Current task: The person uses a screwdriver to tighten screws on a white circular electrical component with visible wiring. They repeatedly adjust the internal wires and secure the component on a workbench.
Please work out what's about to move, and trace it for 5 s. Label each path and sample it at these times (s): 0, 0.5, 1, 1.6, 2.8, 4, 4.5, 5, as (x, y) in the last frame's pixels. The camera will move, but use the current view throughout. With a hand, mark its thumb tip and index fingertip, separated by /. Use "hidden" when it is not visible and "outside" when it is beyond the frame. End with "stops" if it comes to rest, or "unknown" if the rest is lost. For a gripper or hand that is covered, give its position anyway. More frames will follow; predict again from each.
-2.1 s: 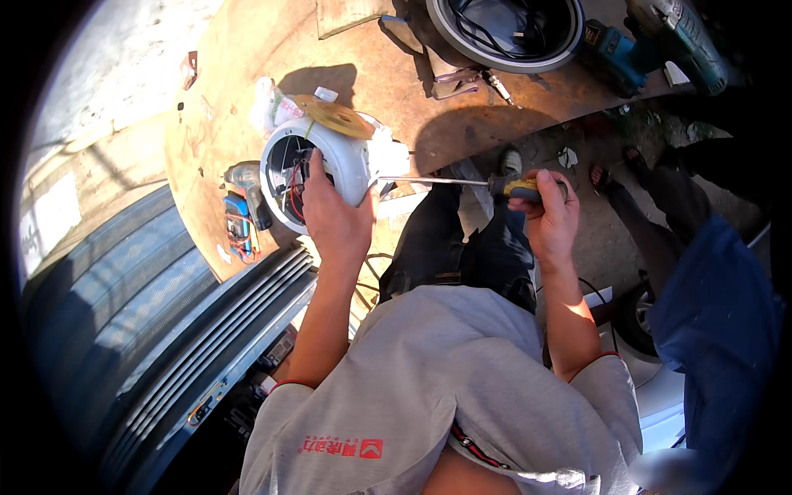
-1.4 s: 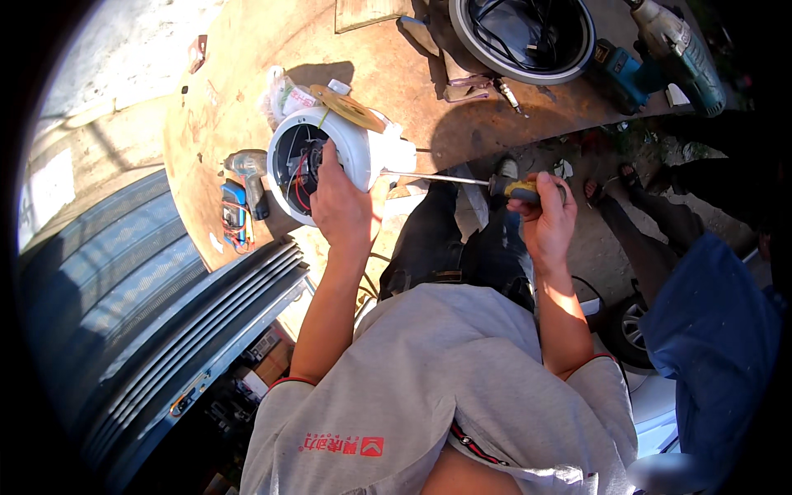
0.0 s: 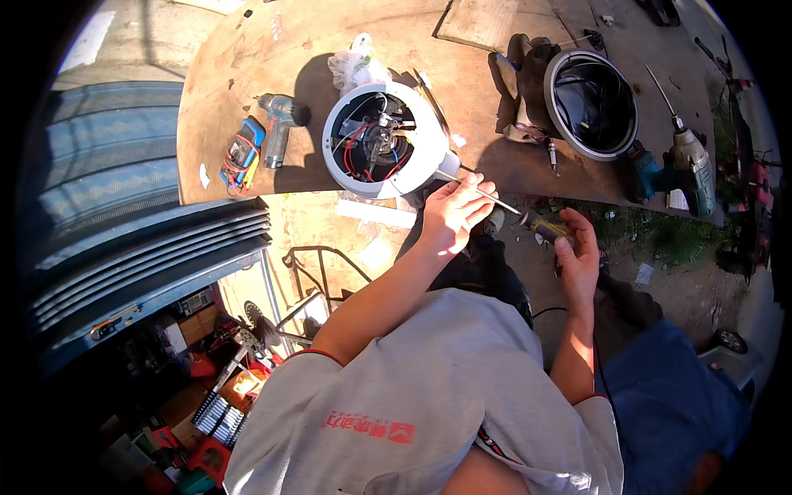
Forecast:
yellow-handled screwdriver: (516, 212) (516, 215) (514, 218) (509, 209) (552, 232) (529, 170) (530, 170) (517, 165)
left hand: (469, 176)/(479, 179) (457, 174)/(471, 168) (449, 173)/(459, 171) (448, 181)/(459, 173) (458, 190)/(448, 163) (437, 157)/(411, 113) (442, 157)/(411, 114) (436, 160)/(415, 110)
right hand: (569, 227)/(563, 214) (545, 235)/(547, 217) (525, 239)/(533, 212) (509, 216)/(516, 212) (544, 240)/(545, 217) (532, 168)/(539, 177) (526, 181)/(538, 157) (520, 172)/(523, 165)

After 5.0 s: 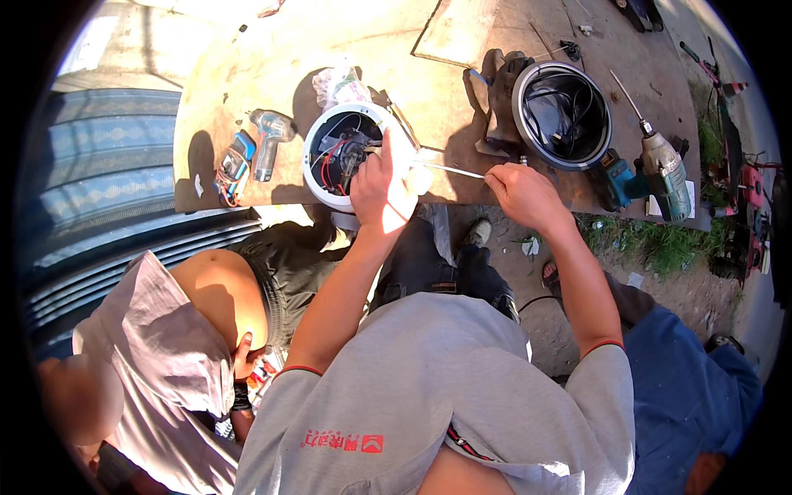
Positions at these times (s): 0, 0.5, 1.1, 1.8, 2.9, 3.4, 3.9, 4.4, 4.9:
yellow-handled screwdriver: (488, 178) (487, 177) (482, 177) (478, 175) (470, 176) (476, 182) (451, 173) (435, 164) (476, 106)
left hand: (409, 175)/(388, 129) (413, 173)/(390, 131) (412, 174)/(391, 130) (415, 172)/(388, 130) (413, 172)/(385, 129) (419, 173)/(386, 129) (420, 178)/(387, 128) (413, 186)/(390, 130) (400, 189)/(386, 132)
right hand: (490, 185)/(494, 178) (490, 185)/(488, 179) (477, 181)/(482, 179) (463, 178)/(473, 176) (453, 176)/(463, 174) (460, 181)/(469, 176) (421, 170)/(418, 168) (422, 169)/(425, 170) (462, 116)/(476, 112)

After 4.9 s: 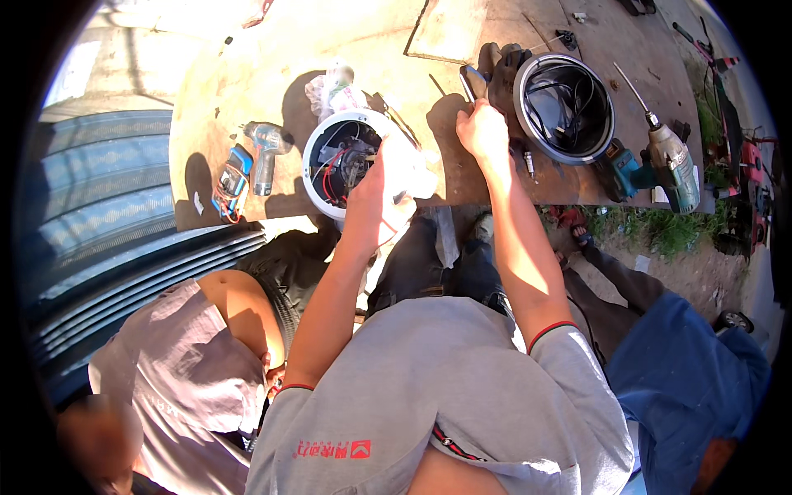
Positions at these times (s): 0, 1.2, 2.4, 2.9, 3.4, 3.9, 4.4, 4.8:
yellow-handled screwdriver: (475, 101) (486, 126) stops
white round appliance with exposed wiring: (353, 163) (381, 171) (381, 170) (362, 166) (356, 164) stops
small white plastic switch tab: hidden hidden (456, 195) (428, 192) (421, 180) stops
left hand: (406, 194)/(387, 137) (372, 166)/(375, 155) (390, 181)/(397, 167) (391, 178)/(394, 169) (371, 171)/(375, 166) (369, 183)/(377, 169) (371, 184)/(386, 170) (375, 186)/(390, 168)
right hand: (462, 113)/(476, 108) (447, 190)/(448, 180) (457, 191)/(455, 180) (434, 189)/(426, 181) (412, 188)/(417, 169) stops

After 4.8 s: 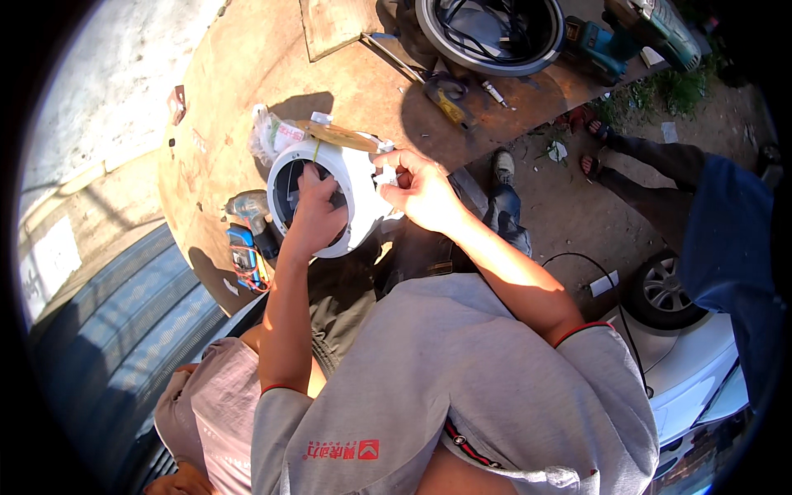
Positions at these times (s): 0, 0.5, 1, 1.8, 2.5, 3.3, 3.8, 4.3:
right hand: (382, 188)/(377, 166) (382, 191)/(378, 170) (382, 195)/(377, 171) (381, 183)/(372, 165) (379, 178)/(373, 167) (383, 178)/(379, 170) (391, 181)/(389, 171) (401, 193)/(402, 180)

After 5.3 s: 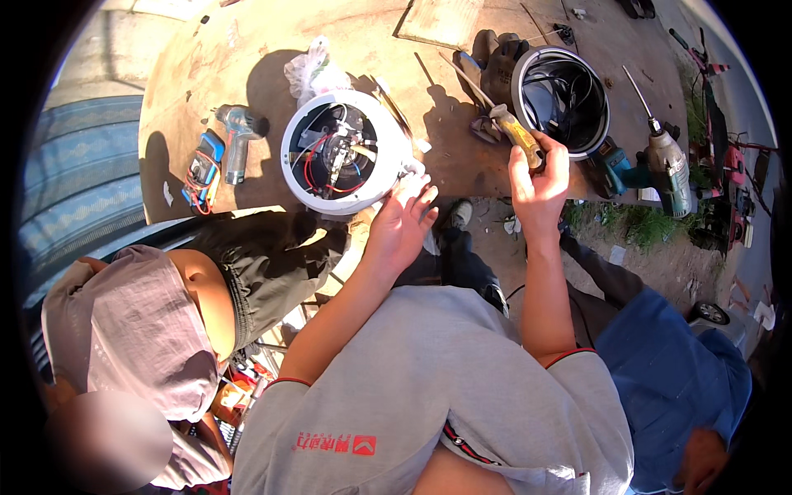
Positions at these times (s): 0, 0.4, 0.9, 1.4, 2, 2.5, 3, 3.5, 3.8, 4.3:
yellow-handled screwdriver: (493, 108) (524, 121) (505, 131) (499, 128) (497, 125) (491, 124) (493, 123) (490, 118) (493, 121) (496, 123)
right hand: (515, 151)/(534, 135) (585, 81)/(583, 80) (557, 80)/(555, 79) (552, 80)/(550, 76) (551, 76)/(549, 74) (517, 74)/(531, 85) (533, 78)/(528, 60) (540, 92)/(530, 56) (542, 79)/(534, 55) (532, 76)/(533, 65)

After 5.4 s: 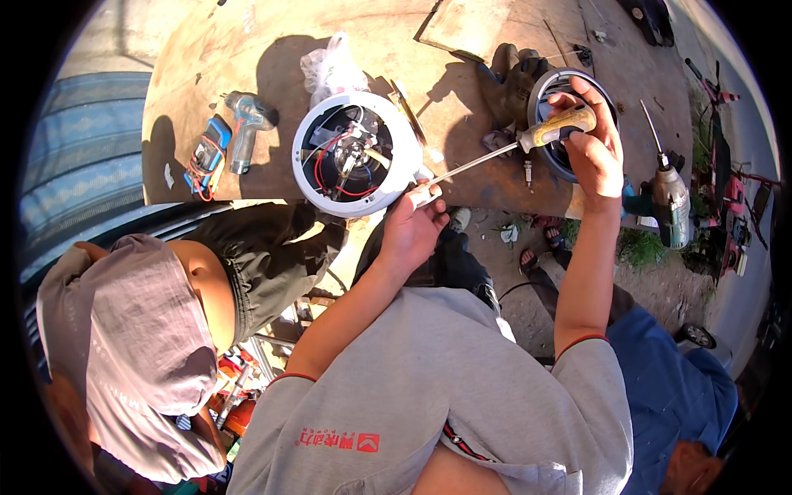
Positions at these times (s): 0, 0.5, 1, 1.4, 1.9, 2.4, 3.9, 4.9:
yellow-handled screwdriver: (515, 146) (544, 88) (475, 91) (439, 90) stops
white round appliance with exposed wiring: (356, 153) (356, 153) (356, 153) (356, 153) (356, 153) (356, 153) (374, 164) (358, 158)
small white plastic switch tab: (422, 198) (425, 196) (428, 195) (426, 195) (496, 138) (503, 145) stops
left hand: (409, 191)/(424, 184) (421, 189)/(425, 184) (428, 187)/(431, 184) (424, 190)/(431, 188) (421, 195)/(432, 185) (420, 204)/(429, 197) (389, 165)/(404, 152) (385, 178)/(389, 168)
right hand: (571, 122)/(570, 85) (597, 118)/(605, 111) (482, 143)/(483, 132) (433, 191)/(425, 184) (482, 154)/(489, 151) (419, 182)/(418, 181) (446, 191)/(449, 193) (454, 208)/(460, 208)

